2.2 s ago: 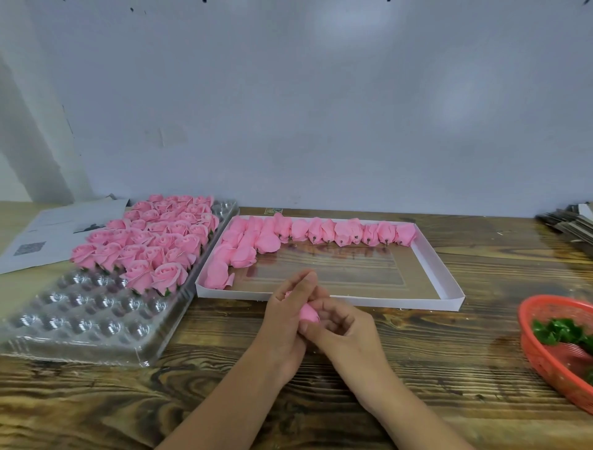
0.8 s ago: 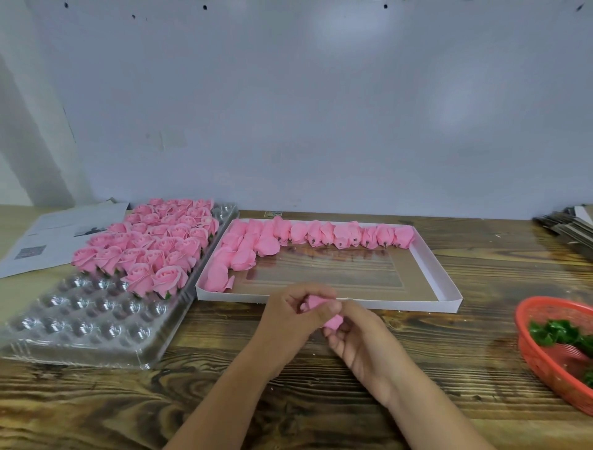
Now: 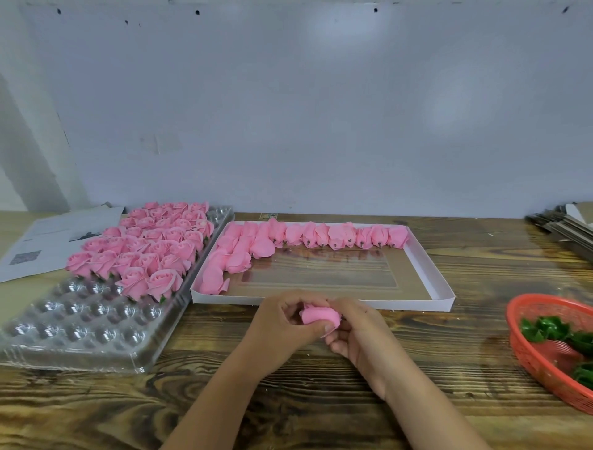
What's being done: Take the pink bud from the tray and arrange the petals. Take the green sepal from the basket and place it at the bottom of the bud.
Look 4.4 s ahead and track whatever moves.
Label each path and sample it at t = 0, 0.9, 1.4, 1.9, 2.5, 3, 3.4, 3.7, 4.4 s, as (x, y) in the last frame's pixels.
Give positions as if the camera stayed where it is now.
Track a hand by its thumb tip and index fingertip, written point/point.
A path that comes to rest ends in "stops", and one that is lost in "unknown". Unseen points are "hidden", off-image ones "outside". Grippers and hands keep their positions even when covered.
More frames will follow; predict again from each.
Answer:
pink rose bud: (321, 317) (322, 311) (322, 307) (315, 298) stops
green sepal: hidden hidden hidden hidden hidden hidden hidden (480, 287) (339, 303)
left hand: (332, 323)/(334, 300) (332, 323)/(332, 302) (328, 310)/(332, 299) (313, 299)/(318, 287) (317, 301)/(320, 289) (316, 301)/(320, 289) (317, 301)/(321, 288) stops
right hand: (325, 301)/(312, 308) (325, 306)/(323, 304) (327, 303)/(320, 302) (524, 302)/(525, 293) (511, 330)/(514, 327) (568, 320)/(564, 320) unknown

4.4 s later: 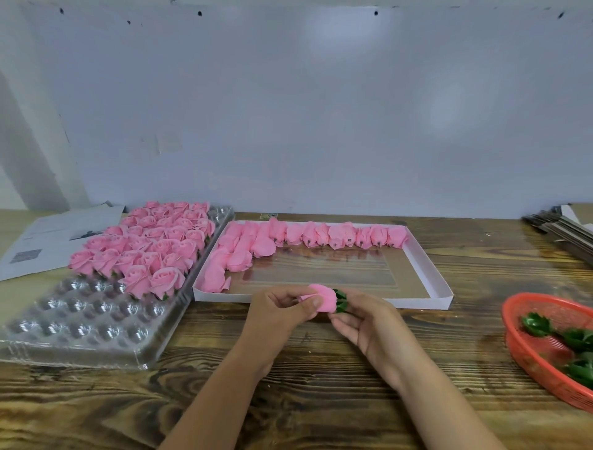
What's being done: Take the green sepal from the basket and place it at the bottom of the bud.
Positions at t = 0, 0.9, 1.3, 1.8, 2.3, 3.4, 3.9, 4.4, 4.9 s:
pink rose bud: (320, 298) (316, 296) (312, 296) (311, 298) (315, 299) (319, 306) (319, 307) (317, 301) (309, 305)
green sepal: (340, 301) (332, 298) (331, 296) (327, 294) (328, 294) (332, 308) (331, 307) (319, 324) hidden
left hand: (322, 300)/(326, 289) (320, 298)/(322, 285) (317, 294)/(320, 286) (313, 295)/(323, 289) (316, 296)/(324, 288) (321, 306)/(327, 295) (321, 306)/(326, 297) (352, 325)/(342, 296) (337, 312)/(336, 303)
right hand: (344, 297)/(331, 294) (335, 304)/(333, 288) (327, 310)/(331, 286) (330, 305)/(326, 285) (333, 299)/(324, 289) (339, 307)/(335, 305) (337, 311)/(330, 299) (324, 312)/(306, 305) (318, 313)/(298, 307)

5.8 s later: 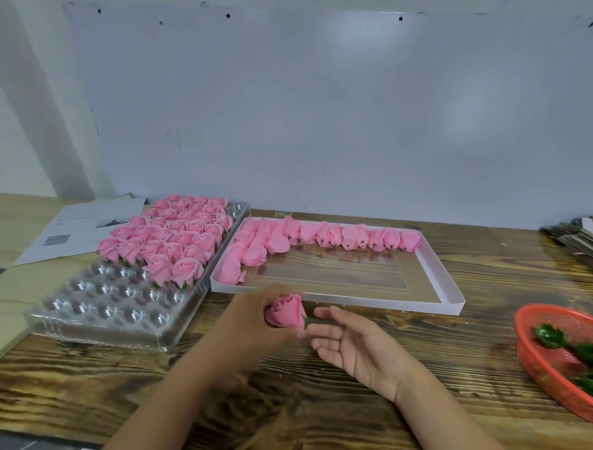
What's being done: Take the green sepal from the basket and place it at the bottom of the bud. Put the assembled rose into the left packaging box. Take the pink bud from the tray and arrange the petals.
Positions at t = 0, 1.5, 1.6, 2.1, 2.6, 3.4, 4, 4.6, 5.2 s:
pink rose bud: (285, 312) (146, 287) (147, 287) (146, 289) (147, 289) (146, 289) (147, 287) stops
left hand: (304, 333)/(306, 301) (140, 304)/(155, 277) (142, 305)/(156, 276) (139, 308)/(154, 280) (140, 308)/(155, 285) (137, 307)/(153, 277) (193, 263)/(195, 249) (261, 257)/(255, 247) (258, 249)/(261, 248)

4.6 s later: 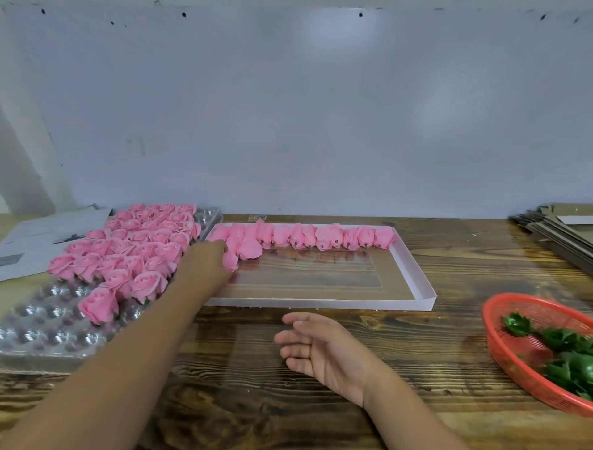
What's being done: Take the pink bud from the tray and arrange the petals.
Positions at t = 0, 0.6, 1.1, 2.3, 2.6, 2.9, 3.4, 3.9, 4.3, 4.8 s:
pink rose bud: (230, 262) (230, 262) (245, 265) (251, 270) (251, 269) (280, 259) (304, 289) (311, 290) (313, 291) (301, 305)
left hand: (230, 264)/(224, 254) (228, 256)/(231, 255) (242, 258)/(243, 260) (243, 266)/(244, 262) (250, 270)/(248, 250) (285, 266)/(279, 247) (318, 305)/(308, 285) (321, 303)/(315, 288) (329, 308)/(313, 280) (333, 327)/(327, 282)
right hand: (289, 325)/(279, 320) (288, 324)/(278, 318) (287, 323)/(278, 318) (289, 323)/(279, 317) (289, 322)/(279, 317) (306, 308)/(301, 299) (317, 297)/(312, 290) (320, 299)/(316, 290) (318, 295)/(307, 283) (304, 304)/(281, 298)

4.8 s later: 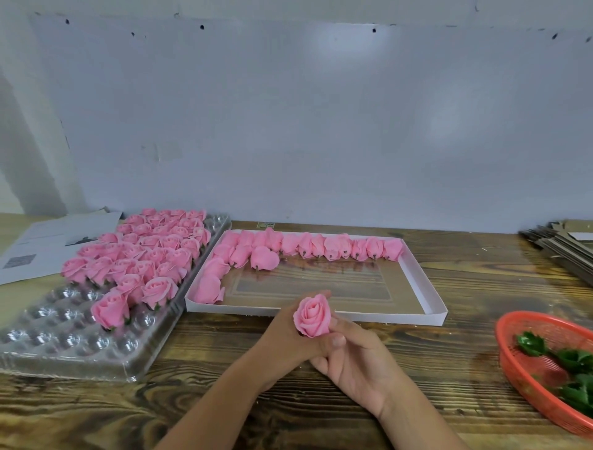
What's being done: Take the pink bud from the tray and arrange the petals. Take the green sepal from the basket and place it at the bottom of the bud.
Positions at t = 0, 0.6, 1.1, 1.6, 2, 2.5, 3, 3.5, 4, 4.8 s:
pink rose bud: (312, 316) (296, 309) (300, 314) (299, 329) (303, 324) (321, 317) (321, 316) (311, 303) stops
green sepal: (531, 343) (531, 343) (531, 343) (531, 343) (531, 343) (531, 343) (531, 343) hidden hidden (542, 329)
left hand: (346, 341)/(339, 294) (322, 290)/(334, 289) (323, 291)/(336, 296) (315, 287)/(314, 322) (300, 287)/(308, 308) (333, 322)/(328, 304) (329, 323)/(328, 300) (312, 308)/(315, 291) stops
right hand: (317, 317)/(292, 309) (308, 316)/(303, 311) (300, 333)/(302, 312) (300, 329)/(287, 328) (293, 339)/(297, 315) (332, 313)/(322, 304) (333, 309)/(320, 306) (495, 317)/(496, 315) (516, 360)/(515, 357) (521, 341)/(535, 334)

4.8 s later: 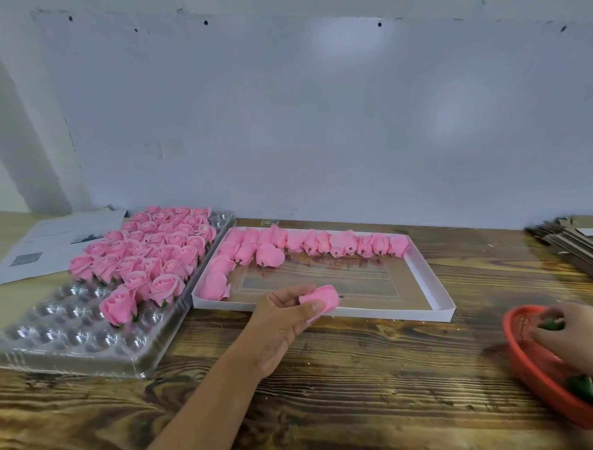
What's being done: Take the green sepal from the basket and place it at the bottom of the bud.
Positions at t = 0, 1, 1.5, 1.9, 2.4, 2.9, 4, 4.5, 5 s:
pink rose bud: (320, 301) (320, 300) (320, 302) (321, 302) (318, 299) (325, 305) (324, 312) (324, 314) (325, 320)
green sepal: (551, 325) (565, 289) (509, 292) (453, 295) (363, 300) (350, 309) (343, 306) (343, 311) (341, 320)
left hand: (321, 305)/(325, 289) (321, 305)/(323, 288) (320, 307)/(323, 289) (321, 308)/(324, 290) (320, 305)/(322, 289) (326, 310)/(327, 292) (334, 313)/(338, 299) (334, 314)/(337, 301) (334, 322)/(338, 309)
right hand: (530, 337)/(545, 330) (552, 284)/(558, 298) (549, 315)/(564, 322) unknown

